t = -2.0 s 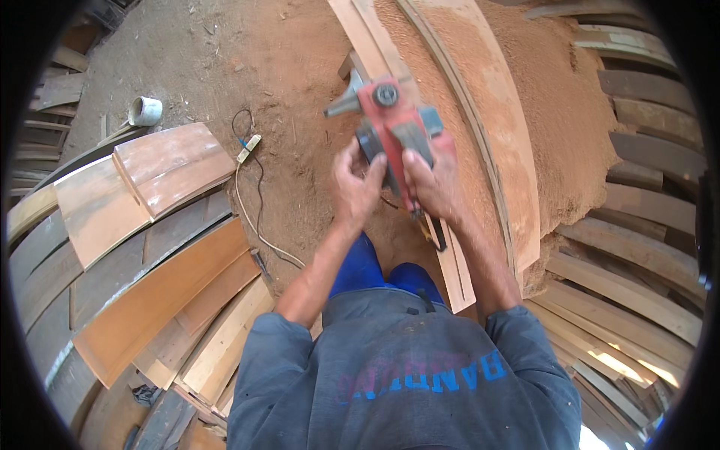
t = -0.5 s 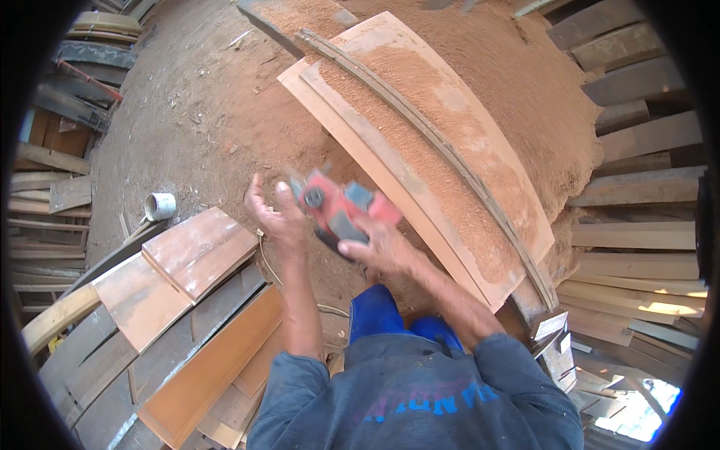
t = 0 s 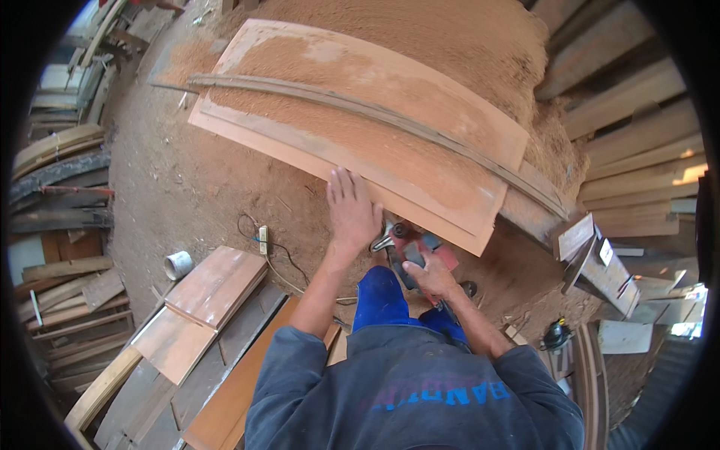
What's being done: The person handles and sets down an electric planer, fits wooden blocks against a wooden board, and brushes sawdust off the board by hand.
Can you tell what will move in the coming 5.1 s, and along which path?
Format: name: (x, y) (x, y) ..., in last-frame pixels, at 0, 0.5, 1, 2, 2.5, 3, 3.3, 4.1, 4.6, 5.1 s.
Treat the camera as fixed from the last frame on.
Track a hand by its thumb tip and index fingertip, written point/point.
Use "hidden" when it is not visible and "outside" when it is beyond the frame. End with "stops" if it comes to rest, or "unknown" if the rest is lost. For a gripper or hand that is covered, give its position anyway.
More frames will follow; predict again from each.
red electric planer: (414, 254) (458, 276) (450, 286) (467, 287) (464, 286) (456, 275) (453, 273) (389, 251) (384, 257) (466, 262)
left hand: (378, 205)/(355, 172) (458, 177)/(470, 144) (464, 171)/(466, 128) (461, 173)/(462, 127) (457, 166)/(452, 118) (456, 170)/(469, 144) (465, 167)/(473, 153) (338, 262)/(339, 264) (386, 281)/(374, 271) (469, 285)/(446, 273)
right hand: (405, 269)/(414, 250) (453, 282)/(453, 276) (445, 286)/(452, 280) (466, 286)/(463, 283) (462, 286)/(460, 283) (449, 279)/(460, 268) (443, 294)/(444, 275) (387, 265)/(400, 251) (389, 283)/(394, 273) (483, 291)/(480, 279)

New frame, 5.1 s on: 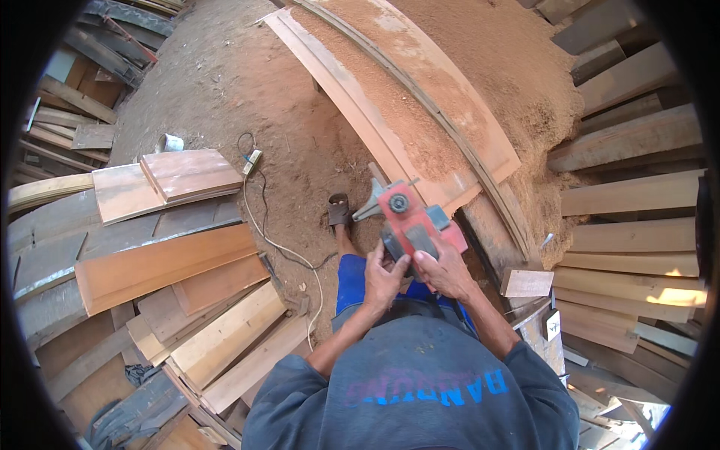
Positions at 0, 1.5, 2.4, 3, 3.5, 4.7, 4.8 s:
red electric planer: (413, 227) (368, 150) (316, 82) (292, 52) (268, 28) (305, 115) (330, 134)
left hand: (406, 255)/(390, 236) (375, 182)/(360, 167) (326, 111)/(322, 110) (303, 82)/(297, 83) (277, 51)/(279, 57) (293, 124)/(294, 130) (308, 107)/(306, 112)
right hand: (416, 254)/(418, 251) (374, 176)/(382, 177) (315, 97)/(332, 105) (294, 64)/(306, 72) (265, 35)/(280, 44) (300, 135)/(317, 145) (322, 154)/(339, 158)

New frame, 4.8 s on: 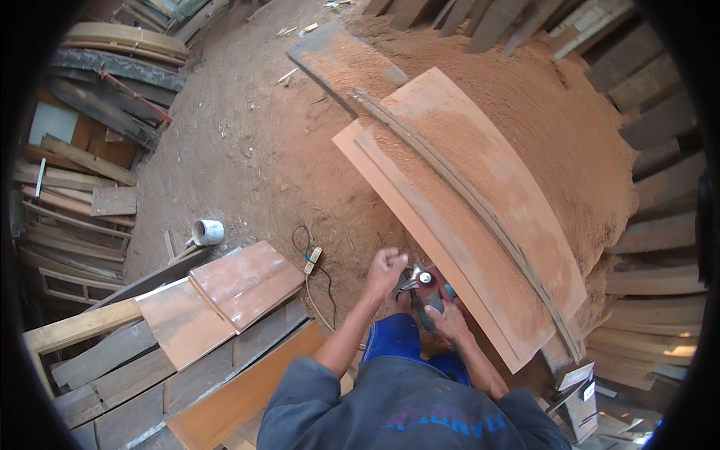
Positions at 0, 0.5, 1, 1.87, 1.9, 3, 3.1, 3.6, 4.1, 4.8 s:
red electric planer: (434, 292) (502, 360) (484, 360) (485, 338) stops
grooved wooden block: (575, 377) (575, 377) (575, 377) (575, 377) (575, 377) (599, 400) (598, 405) (502, 348) (439, 292) (405, 247)
left hand: (404, 256)/(396, 252) (419, 247)/(403, 232) (372, 209)/(375, 203) (372, 196)/(377, 193) (368, 196)/(373, 193) (526, 345)/(528, 332) (534, 359)/(537, 344) (503, 328)/(506, 306) (434, 279)/(428, 263) (397, 229)/(390, 225)
right hand: (426, 311)/(435, 301) (479, 352)/(488, 341) (479, 340)/(490, 337) (477, 351)/(483, 350) (481, 352)/(485, 351) (566, 417)/(585, 387) (566, 423)/(586, 387) (514, 361)/(513, 341) (525, 232)/(535, 222) (529, 235)/(537, 227)

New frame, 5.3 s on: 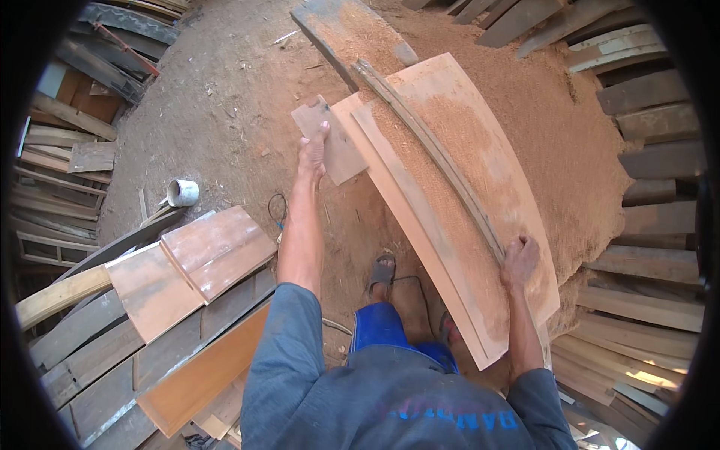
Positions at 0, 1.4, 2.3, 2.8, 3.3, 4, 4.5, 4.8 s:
grooved wooden block: (330, 139) (446, 335) (406, 339) (437, 360) (435, 318) (419, 291) (391, 247) (374, 216)
left hand: (327, 123)/(328, 123) (459, 337)/(447, 327) (379, 342)/(412, 327) (411, 353)/(445, 336) (438, 322)/(429, 307) (419, 284)/(411, 279) (386, 229)/(380, 222) (366, 189)/(361, 189)
right hand: (513, 244)/(523, 238) (509, 228)/(523, 222) (509, 229)/(524, 222) (508, 229)/(523, 223) (508, 228)/(521, 223) (508, 228)/(523, 222) (505, 234)/(518, 228) (508, 238)/(520, 233)

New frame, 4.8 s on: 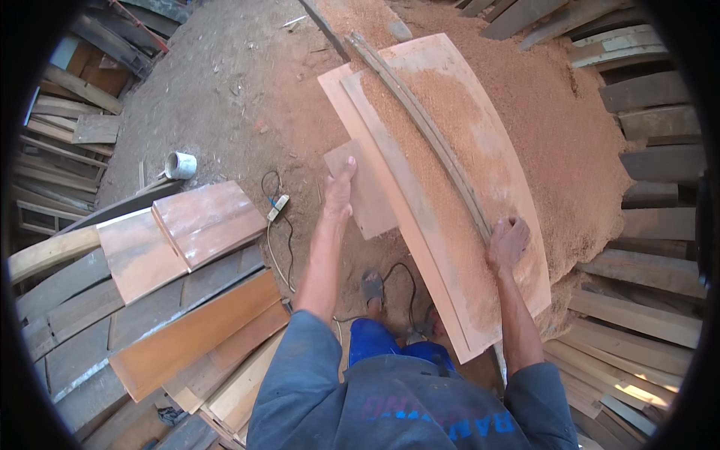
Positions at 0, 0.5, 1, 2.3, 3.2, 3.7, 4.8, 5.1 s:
grooved wooden block: (362, 189) (316, 109) (367, 201) (438, 338) (394, 348) (495, 384) (523, 378) (523, 378)
left hand: (354, 158)/(351, 159) (310, 83)/(312, 89) (365, 180)/(360, 170) (443, 324)/(435, 313) (389, 332)/(384, 318) (440, 305)/(429, 299) (461, 331)/(458, 327) (488, 354)/(482, 342)
right hand: (500, 223)/(514, 220) (501, 226)/(514, 221) (500, 222)/(513, 218) (501, 207)/(519, 204) (476, 287)/(484, 273) (502, 387)/(493, 381) (411, 378)/(407, 375) (413, 383)/(409, 383)

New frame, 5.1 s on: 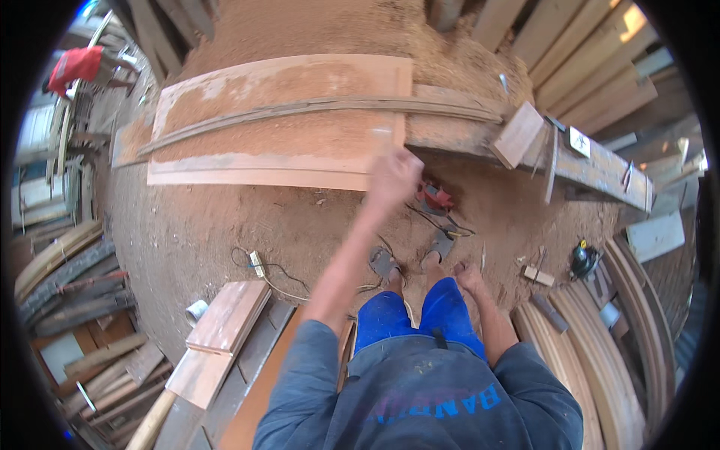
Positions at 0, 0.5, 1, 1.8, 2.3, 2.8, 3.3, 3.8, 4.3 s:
red electric planer: (433, 197) (433, 197) (433, 197) (433, 197) (428, 192) (424, 246) (372, 257) (404, 213) (402, 200)
left hand: (419, 161)/(409, 161) (326, 124)/(318, 97) (300, 110)/(281, 86) (301, 121)/(287, 97) (316, 124)/(321, 100) (330, 113)/(327, 105) (360, 286)/(357, 286) (420, 229)/(403, 222) (418, 216)/(405, 214)
right hand: (457, 264)/(459, 268) (439, 268)/(438, 269) (425, 292)/(427, 290) (431, 228)/(440, 212) (431, 211)/(438, 200) (428, 250)/(426, 235) (381, 269)/(386, 253) (424, 220)/(431, 222) (424, 217)/(424, 205)

